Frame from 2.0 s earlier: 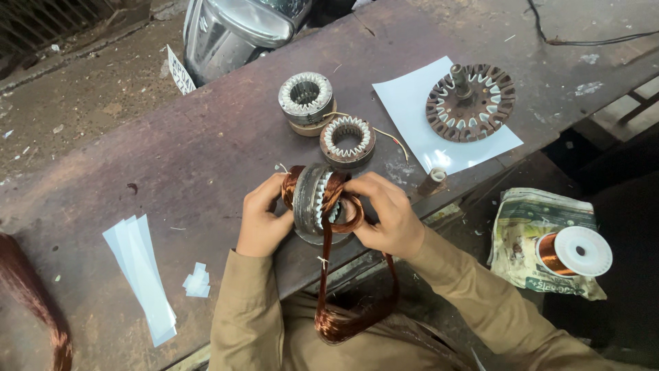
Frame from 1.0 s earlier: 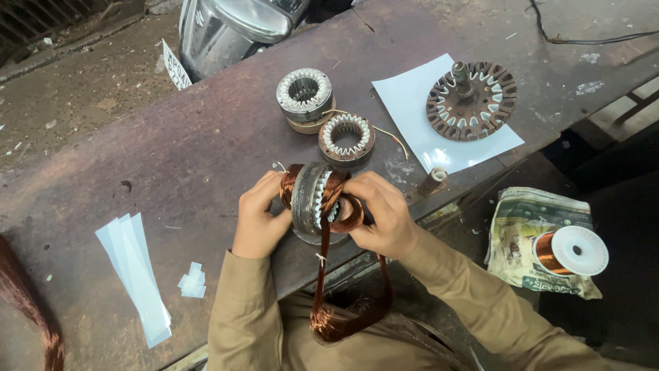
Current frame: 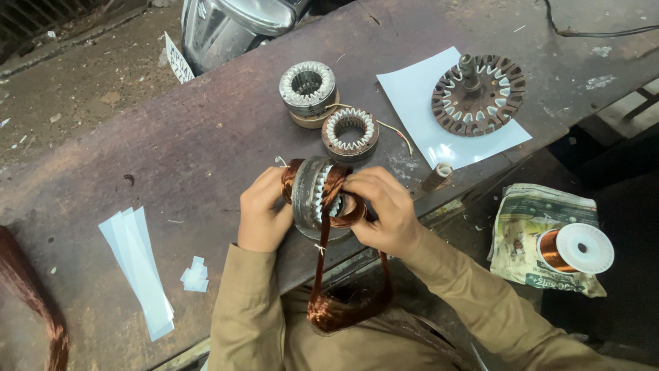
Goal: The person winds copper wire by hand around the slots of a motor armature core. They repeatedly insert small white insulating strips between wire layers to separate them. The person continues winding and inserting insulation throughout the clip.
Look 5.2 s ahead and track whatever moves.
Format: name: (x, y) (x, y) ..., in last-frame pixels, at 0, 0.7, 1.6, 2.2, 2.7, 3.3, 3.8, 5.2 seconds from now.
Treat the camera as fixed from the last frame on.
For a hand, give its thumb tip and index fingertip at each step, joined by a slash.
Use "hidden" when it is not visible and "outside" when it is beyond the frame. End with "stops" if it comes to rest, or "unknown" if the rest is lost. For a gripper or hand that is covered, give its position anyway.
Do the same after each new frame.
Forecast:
steel stator core with copper windings: (313, 196) (314, 196) (314, 196) (309, 194) (315, 197) (311, 201) (313, 200) (325, 187)
copper wire coil loop: (346, 309) (349, 309) (352, 309) (344, 297) (352, 292) (348, 299) (352, 295) (384, 240)
right hand: (347, 198)/(350, 184) (349, 209)/(344, 195) (350, 197)/(347, 186) (349, 204)/(345, 194) (355, 206)/(347, 190) (347, 201)/(347, 190) (350, 204)/(349, 195) (170, 302)/(149, 293)

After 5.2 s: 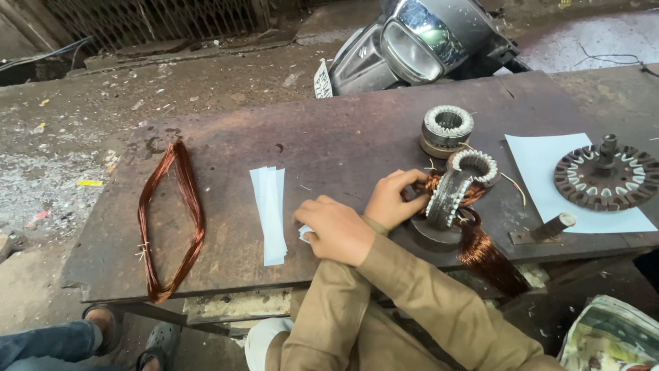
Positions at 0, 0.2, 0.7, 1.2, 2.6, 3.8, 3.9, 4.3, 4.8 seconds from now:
copper wire coil loop: (488, 258) (490, 261) (487, 258) (485, 261) (468, 278) (476, 272) (476, 273) (472, 272) (456, 279)
small white insulating strip: hidden hidden (313, 219) hidden hidden (466, 211) (464, 211) hidden hidden
right hand: (309, 235)/(300, 221) (316, 242)/(297, 235) (314, 214)/(306, 205) (410, 344)/(405, 329) (479, 218)/(481, 211) (476, 214)/(472, 211) (473, 212)/(476, 209) (471, 213)/(477, 191) (476, 205)/(454, 158)

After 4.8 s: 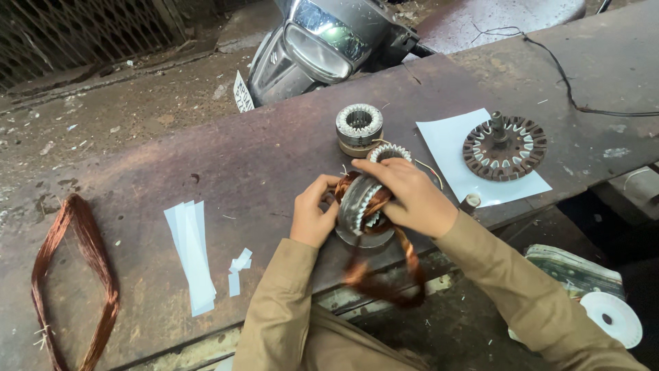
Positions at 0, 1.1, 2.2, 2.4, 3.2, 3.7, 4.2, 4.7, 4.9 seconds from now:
steel stator core with copper windings: (362, 204) (359, 202) (368, 202) (370, 200) (364, 200) (376, 204) stops
copper wire coil loop: (385, 278) (385, 283) (400, 294) (399, 296) (394, 295) (388, 296) (383, 288) (395, 283) (405, 278)
left hand: (337, 197)/(343, 182) (353, 194)/(348, 175) (385, 253)/(372, 228) (380, 240)/(368, 218) (367, 241)/(361, 226) (381, 234)/(344, 172) (350, 212)/(334, 167) (333, 200)/(368, 179) (333, 202)/(363, 187)
right hand: (389, 202)/(357, 161) (377, 357)/(386, 304) (395, 235)/(387, 214) (395, 232)/(386, 212) (391, 237)/(387, 214) (393, 231)/(393, 171) (416, 231)/(432, 203) (366, 265)/(363, 266) (379, 262)/(364, 266)

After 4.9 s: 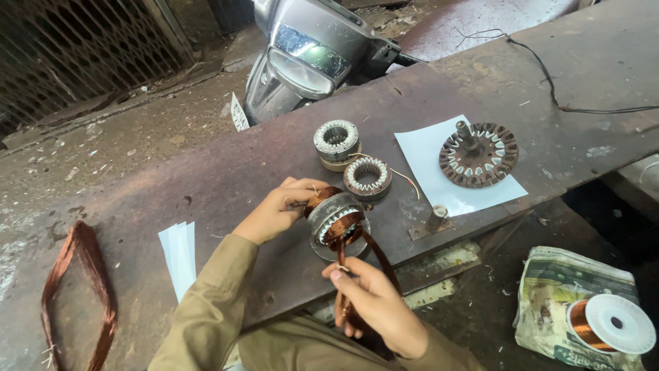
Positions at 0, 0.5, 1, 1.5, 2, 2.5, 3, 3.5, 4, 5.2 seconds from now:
steel stator core with copper windings: (337, 220) (330, 222) (327, 219) (329, 219) (330, 218) (329, 217) (330, 215) (313, 222) (325, 222) (318, 219)
copper wire coil loop: (360, 289) (358, 288) (371, 273) (384, 278) (385, 278) (388, 284) (393, 271) (384, 272) (386, 241) (393, 223)
left hand: (299, 216)/(327, 201) (316, 225)/(322, 220) (317, 224)/(324, 219) (319, 226)/(327, 217) (321, 228)/(330, 214) (325, 224)/(329, 217) (322, 217)/(326, 202) (319, 215)/(320, 197) (316, 225)/(323, 206) (300, 227)/(314, 206)
right hand: (336, 274)/(324, 277) (328, 260)/(320, 276) (348, 287)/(351, 308) (395, 327)/(401, 318) (336, 246)/(332, 256) (348, 233)/(336, 177) (346, 212)/(313, 179) (325, 220)/(297, 210) (346, 263)/(357, 247) (344, 243)/(340, 228)

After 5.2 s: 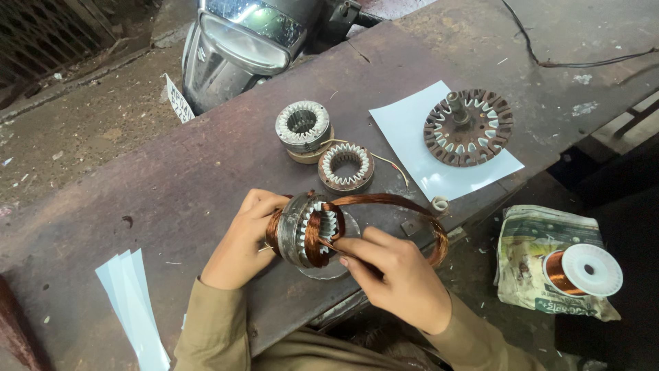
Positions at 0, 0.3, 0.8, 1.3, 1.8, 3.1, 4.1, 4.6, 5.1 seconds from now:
copper wire coil loop: (399, 227) (402, 228) (400, 228) (399, 226) (397, 225) (413, 244) (370, 323) (397, 334) (397, 334)
small white insulating strip: (184, 322) (184, 322) (184, 322) hidden hidden hidden hidden (210, 324) (384, 341)
left hand: (283, 242)/(297, 214) (283, 246)/(302, 223) (281, 244)/(299, 218) (285, 247)/(303, 225) (276, 251)/(295, 226) (287, 245)/(303, 215) (200, 343)/(173, 322) outside/(195, 362) outside/(365, 342)
right hand: (344, 261)/(336, 243) (340, 263)/(335, 242) (340, 258)/(340, 243) (338, 255)/(336, 239) (340, 259)/(339, 243) (349, 270)/(343, 255) (424, 317)/(418, 305) (408, 351)/(398, 339) outside

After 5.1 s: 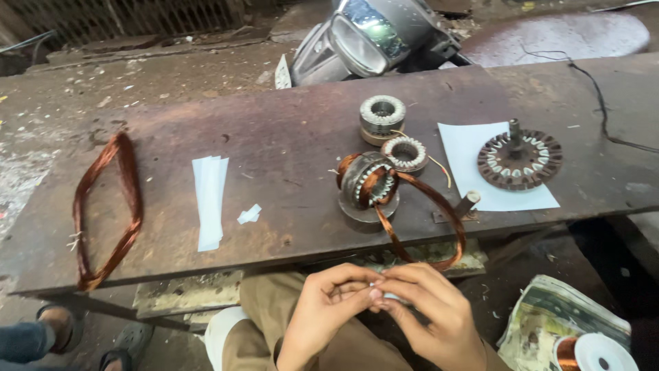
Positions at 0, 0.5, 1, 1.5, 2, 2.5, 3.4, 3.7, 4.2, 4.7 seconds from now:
copper wire coil loop: (422, 225) (422, 225) (422, 225) (422, 225) (422, 197) (436, 206) (432, 206) (431, 207) (420, 222) (414, 228)
small white insulating strip: (389, 296) (404, 280) (393, 274) (379, 205) (375, 207) (372, 209) (371, 206) (372, 207) hidden hidden
left hand: (372, 294)/(378, 278) (388, 280)/(393, 266) (381, 272)/(382, 266) (348, 211)/(309, 183) (341, 187)/(331, 163) (342, 191)/(334, 172) (344, 194)/(334, 174) stops
right hand: (380, 300)/(382, 281) (410, 287)/(411, 266) (396, 279)/(401, 271) (386, 211)/(391, 209) (371, 204)/(378, 201) (372, 208)/(377, 197) (372, 211)/(374, 203) (377, 210)/(376, 203) (378, 199)/(384, 184) (379, 198)/(384, 190)

